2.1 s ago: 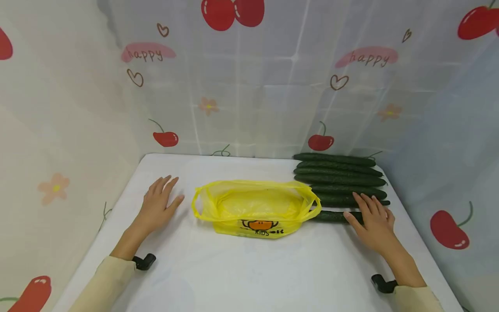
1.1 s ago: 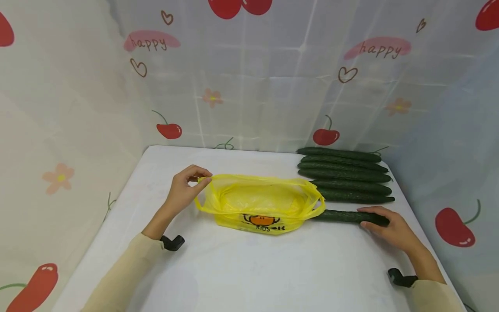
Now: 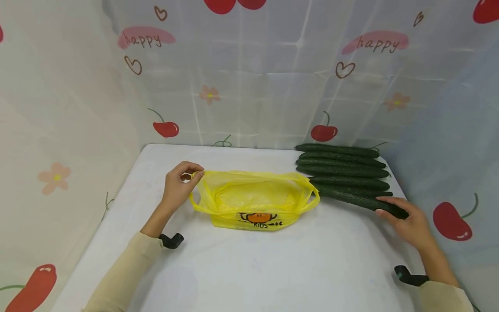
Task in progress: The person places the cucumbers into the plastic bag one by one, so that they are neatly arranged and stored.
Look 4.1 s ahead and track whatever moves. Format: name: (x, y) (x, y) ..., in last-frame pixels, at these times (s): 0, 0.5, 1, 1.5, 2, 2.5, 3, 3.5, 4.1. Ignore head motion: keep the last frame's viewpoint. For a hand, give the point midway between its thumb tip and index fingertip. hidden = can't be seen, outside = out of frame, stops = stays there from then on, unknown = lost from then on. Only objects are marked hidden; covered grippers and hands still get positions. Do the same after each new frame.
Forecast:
green cucumber: (361, 201) (358, 190) (340, 184) (314, 184) (296, 184) (276, 186) (263, 185) (257, 187) (258, 187)
right hand: (380, 206) (377, 196) (358, 190) (334, 189) (315, 185) (291, 186) (275, 185) (268, 186) (271, 188)

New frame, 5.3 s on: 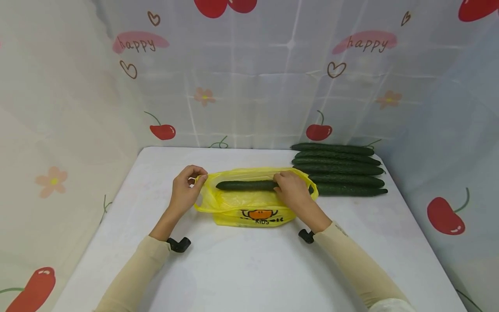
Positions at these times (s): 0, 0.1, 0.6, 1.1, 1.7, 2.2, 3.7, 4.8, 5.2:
green cucumber: (348, 191) (348, 191) (348, 191) (348, 191) (348, 191) (346, 190) (348, 194) (346, 176) (329, 176)
right hand: (277, 186) (277, 188) (296, 181) (338, 179) (370, 193) (363, 192) (363, 196) (363, 182) (348, 181)

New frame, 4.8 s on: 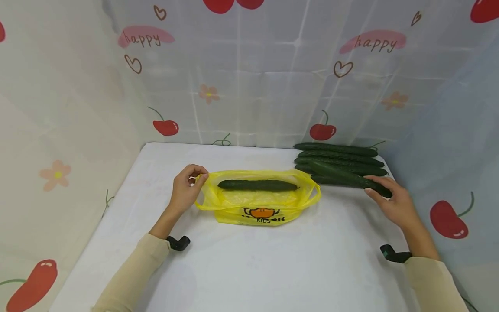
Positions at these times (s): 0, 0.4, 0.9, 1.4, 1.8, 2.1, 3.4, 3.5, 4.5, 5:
green cucumber: (350, 178) (333, 177) (309, 179) (281, 187) (268, 188) (261, 192) stops
right hand: (367, 184) (352, 182) (329, 183) (304, 188) (284, 191) (274, 192) (272, 193) (272, 193) (289, 191) (322, 182)

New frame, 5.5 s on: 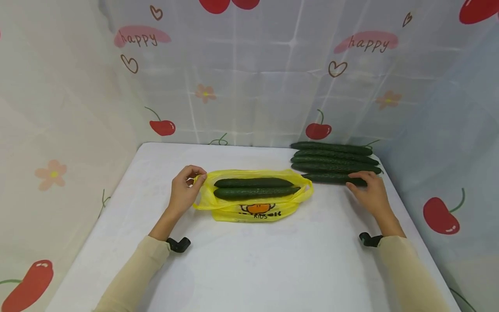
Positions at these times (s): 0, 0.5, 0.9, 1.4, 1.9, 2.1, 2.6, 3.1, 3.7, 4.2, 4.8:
green cucumber: (342, 179) (342, 179) (342, 181) (342, 181) (342, 181) (342, 179) (331, 176) (308, 179) (276, 188) (258, 192) (256, 198)
right hand: (350, 180) (355, 179) (352, 181) (352, 182) (355, 183) (357, 183) (349, 182) (328, 182) (299, 186) (273, 190) (268, 196)

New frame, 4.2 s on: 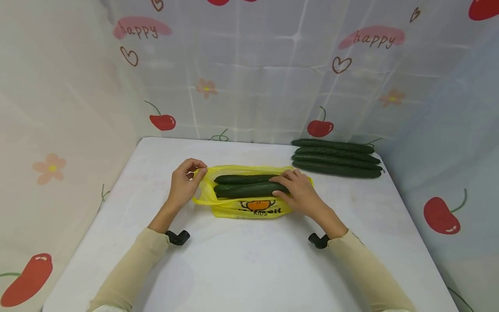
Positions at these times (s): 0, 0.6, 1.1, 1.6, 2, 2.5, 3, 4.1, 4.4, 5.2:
green cucumber: (258, 190) (256, 195) (257, 197) (258, 196) (258, 195) (260, 196) stops
right hand: (274, 187) (268, 193) (268, 196) (275, 194) (282, 193) (289, 192) (290, 194) (334, 164) (347, 165) (358, 170)

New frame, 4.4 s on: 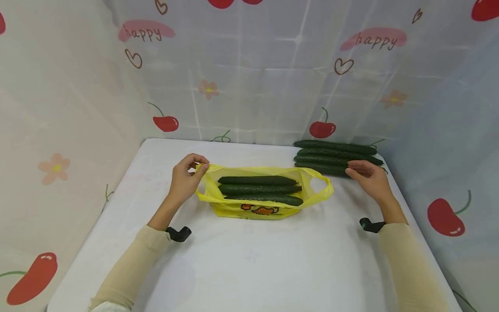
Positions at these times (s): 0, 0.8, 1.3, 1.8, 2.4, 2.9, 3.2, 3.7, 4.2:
green cucumber: (338, 170) (338, 171) (338, 174) (338, 174) (339, 175) (343, 178) (349, 176) (343, 169) (327, 164)
right hand: (350, 166) (360, 171) (357, 176) (357, 176) (359, 178) (364, 183) (369, 182) (368, 178) (354, 173)

